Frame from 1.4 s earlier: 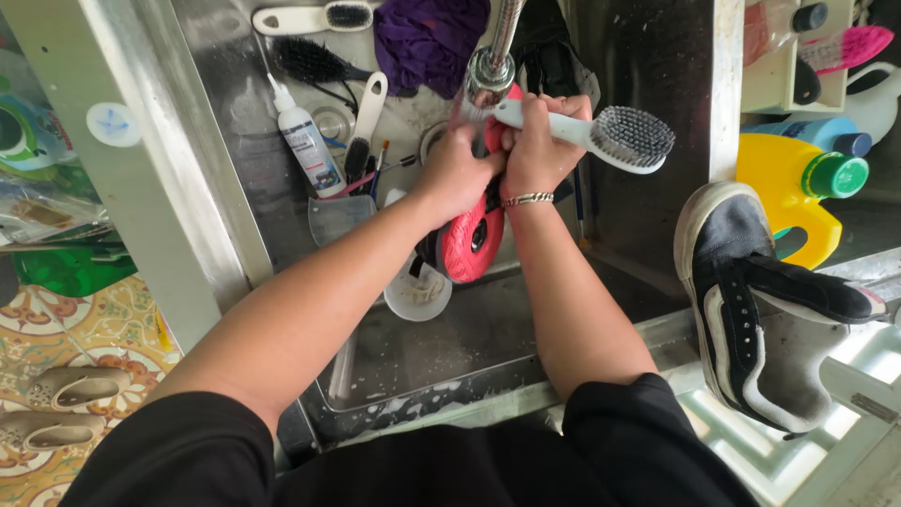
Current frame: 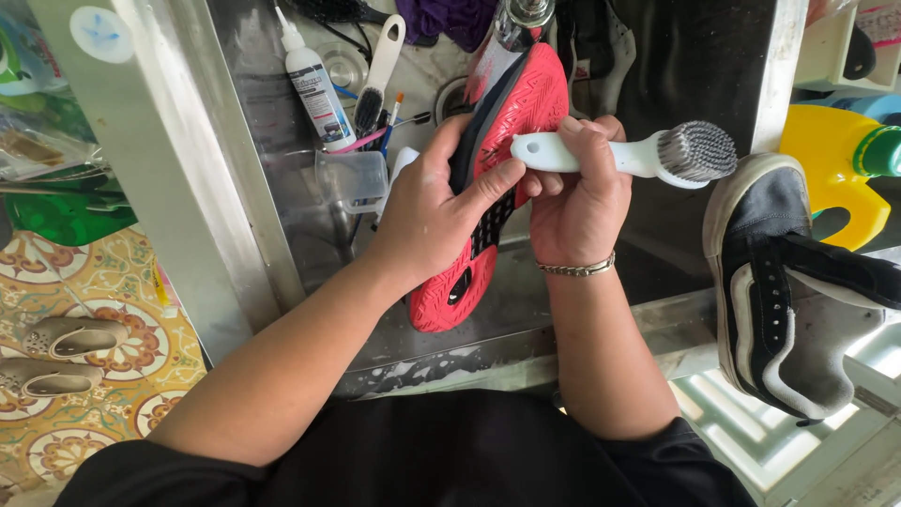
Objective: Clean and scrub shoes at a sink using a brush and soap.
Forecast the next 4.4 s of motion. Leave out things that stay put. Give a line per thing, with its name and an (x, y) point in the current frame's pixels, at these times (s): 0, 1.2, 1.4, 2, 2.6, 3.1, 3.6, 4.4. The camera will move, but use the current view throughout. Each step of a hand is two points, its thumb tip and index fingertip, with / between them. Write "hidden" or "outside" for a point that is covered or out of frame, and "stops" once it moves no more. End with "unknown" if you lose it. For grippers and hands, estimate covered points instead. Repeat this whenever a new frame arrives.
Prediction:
navy sneaker with red sole: (490, 190) (423, 192) (424, 188) (425, 186) (418, 190) (405, 191) (413, 204) (403, 140)
white round-headed scrub brush: (641, 155) (469, 135) (489, 119) (519, 100) (520, 95) (469, 143) (425, 190) (412, 169)
left hand: (518, 164)/(499, 123) (477, 186)/(452, 121) (463, 188)/(447, 129) (459, 192)/(446, 128) (454, 196)/(447, 135) (436, 191)/(430, 144) (449, 213)/(431, 164) (345, 61)/(403, 102)
right hand: (582, 123)/(590, 133) (469, 171)/(497, 141) (502, 139)/(516, 114) (530, 121)/(544, 105) (520, 110)/(541, 98) (498, 167)/(497, 137) (439, 214)/(448, 186) (460, 191)/(460, 165)

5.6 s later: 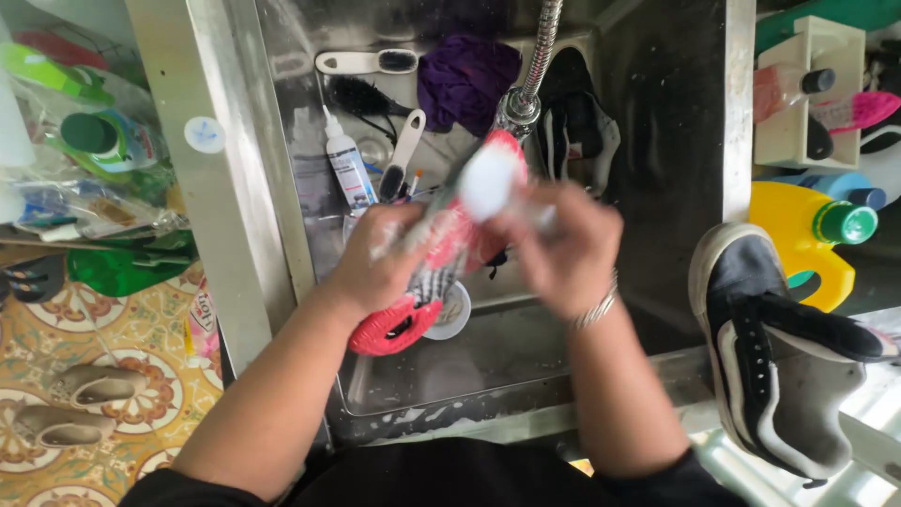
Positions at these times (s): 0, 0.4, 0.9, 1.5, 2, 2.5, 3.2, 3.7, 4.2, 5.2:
navy sneaker with red sole: (443, 246) (433, 213) (414, 188) (392, 182) (447, 233) (471, 237) (483, 220) (487, 238) (499, 197) (568, 175)
white round-headed scrub brush: (504, 192) (430, 251) (417, 265) (491, 223) (447, 197) stops
left hand: (439, 227)/(438, 238) (412, 196)/(405, 158) (367, 149)/(377, 116) (343, 134)/(371, 161) (429, 175)/(452, 173) (444, 156)/(479, 156) (455, 152)/(484, 167) (466, 179)/(489, 180) (463, 168)/(480, 167) (528, 192)/(534, 191)
right hand: (498, 220)/(523, 199) (432, 274)/(446, 249) (434, 282)/(444, 259) (497, 236)/(507, 212) (526, 169)/(505, 120) (519, 213)/(502, 129) (556, 185)/(531, 122) (546, 164)/(562, 137) (539, 160)/(530, 149) (646, 140)/(602, 121)

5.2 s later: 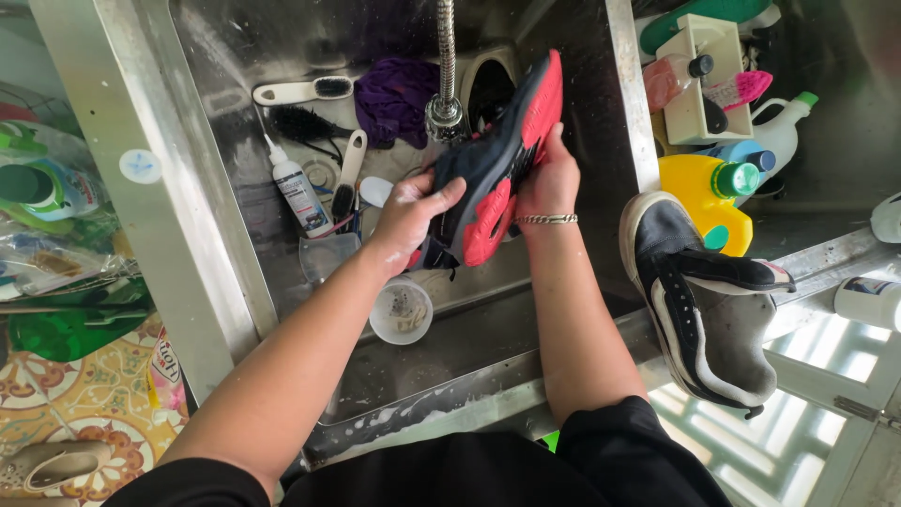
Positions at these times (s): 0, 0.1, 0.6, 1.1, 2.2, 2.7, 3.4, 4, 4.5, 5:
navy sneaker with red sole: (496, 162) (487, 167) (455, 167) (451, 162) (514, 118) (523, 105) (486, 107) (474, 123) (491, 123) (509, 119)
left hand: (460, 181)/(468, 181) (460, 198)/(463, 177) (434, 192)/(438, 167) (428, 140)/(419, 167) (464, 131)/(467, 124) (464, 103)/(471, 113) (443, 89)/(442, 104) (446, 121)/(452, 118) (481, 122)/(477, 131) (489, 137)/(456, 136)
right hand: (559, 121)/(518, 109) (540, 125)/(502, 123) (485, 143)/(462, 128) (459, 164)/(481, 119) (489, 140)/(555, 102) (503, 123)/(572, 81) (454, 130)/(534, 98) (458, 129)/(509, 111) (484, 131)/(515, 104) (509, 122)/(529, 91)

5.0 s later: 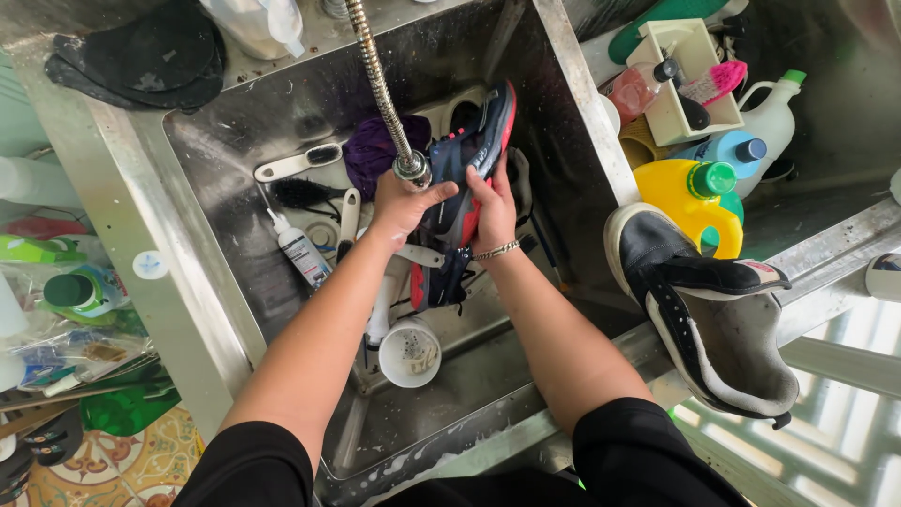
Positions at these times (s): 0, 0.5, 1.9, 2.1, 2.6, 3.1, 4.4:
navy sneaker with red sole: (472, 166) (470, 174) (476, 146) (493, 121) (457, 169) (474, 441) (608, 407)
left hand: (456, 186)/(426, 192) (460, 181)/(446, 181) (440, 180)/(438, 194) (439, 186)/(457, 192) (414, 269)/(440, 254) (469, 486)/(491, 489) outside
right hand: (472, 169)/(488, 137) (477, 171)/(476, 149) (462, 181)/(506, 135) (471, 187)/(533, 116) (454, 296)/(534, 245) outside/(612, 501) (644, 450)/(651, 438)

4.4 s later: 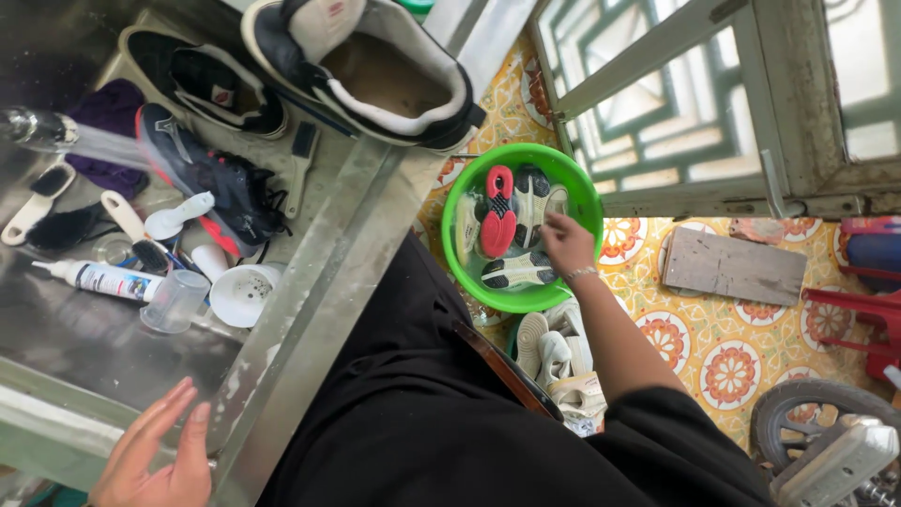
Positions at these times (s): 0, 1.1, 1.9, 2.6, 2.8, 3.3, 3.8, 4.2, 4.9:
navy sneaker with red sole: (208, 176) (266, 158) (136, 78) (78, 237) (35, 317) (45, 376) (34, 410) (61, 456) (156, 395)
white rectangular scrub brush: (300, 161) (300, 161) (300, 161) (300, 161) (300, 161) hidden hidden hidden (252, 307)
left hand: (203, 405)/(193, 398) (108, 283)/(101, 266) outside (184, 312)/(72, 300) (152, 392)/(44, 376) (167, 446)/(52, 436) (167, 479)/(49, 456) (186, 501)/(61, 485) (234, 425)/(133, 412)
right hand: (544, 226)/(549, 213) (225, 152)/(256, 114) (147, 62)/(132, 29) (107, 162)/(83, 184) (219, 156)/(266, 159) (339, 140)/(343, 107) (292, 247)/(289, 233) (307, 238)/(293, 235) (261, 348)/(200, 352)

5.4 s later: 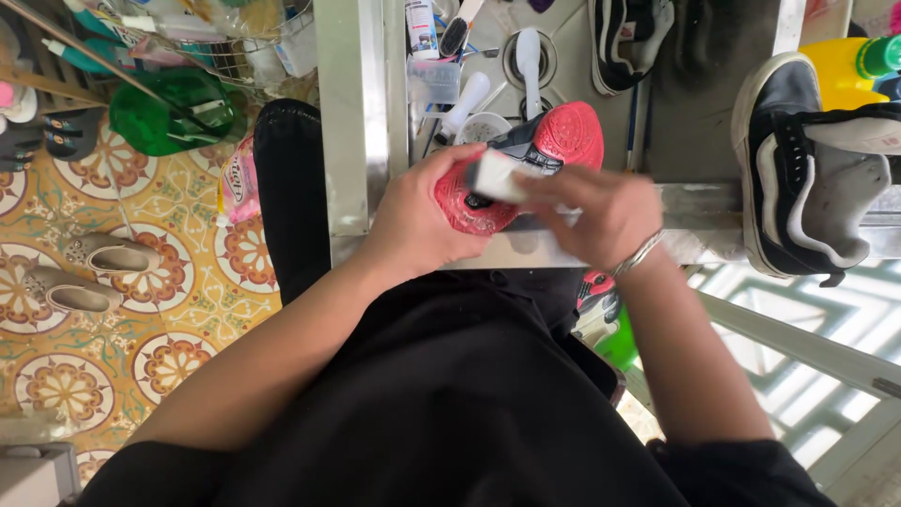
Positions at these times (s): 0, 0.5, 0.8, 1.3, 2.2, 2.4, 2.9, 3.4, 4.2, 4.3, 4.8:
white rectangular scrub brush: (510, 180) (469, 208) (485, 190) (469, 212) (530, 179) (521, 205) (517, 226) (518, 225) (529, 216) (537, 210) (546, 200)
left hand: (488, 240)/(480, 144) (487, 241)/(480, 146) (488, 237)/(481, 145) (486, 236)/(474, 149) (496, 235)/(487, 139) (495, 229)/(490, 146) stops
right hand: (526, 208)/(520, 181) (513, 213)/(501, 199) (520, 203)/(507, 183) (523, 218)/(505, 207) (538, 216)/(529, 206) (531, 230)/(534, 219) (535, 242)/(537, 226) (542, 244)/(541, 223) (547, 239)/(547, 217) (552, 233)/(548, 214) (552, 229)/(549, 221)

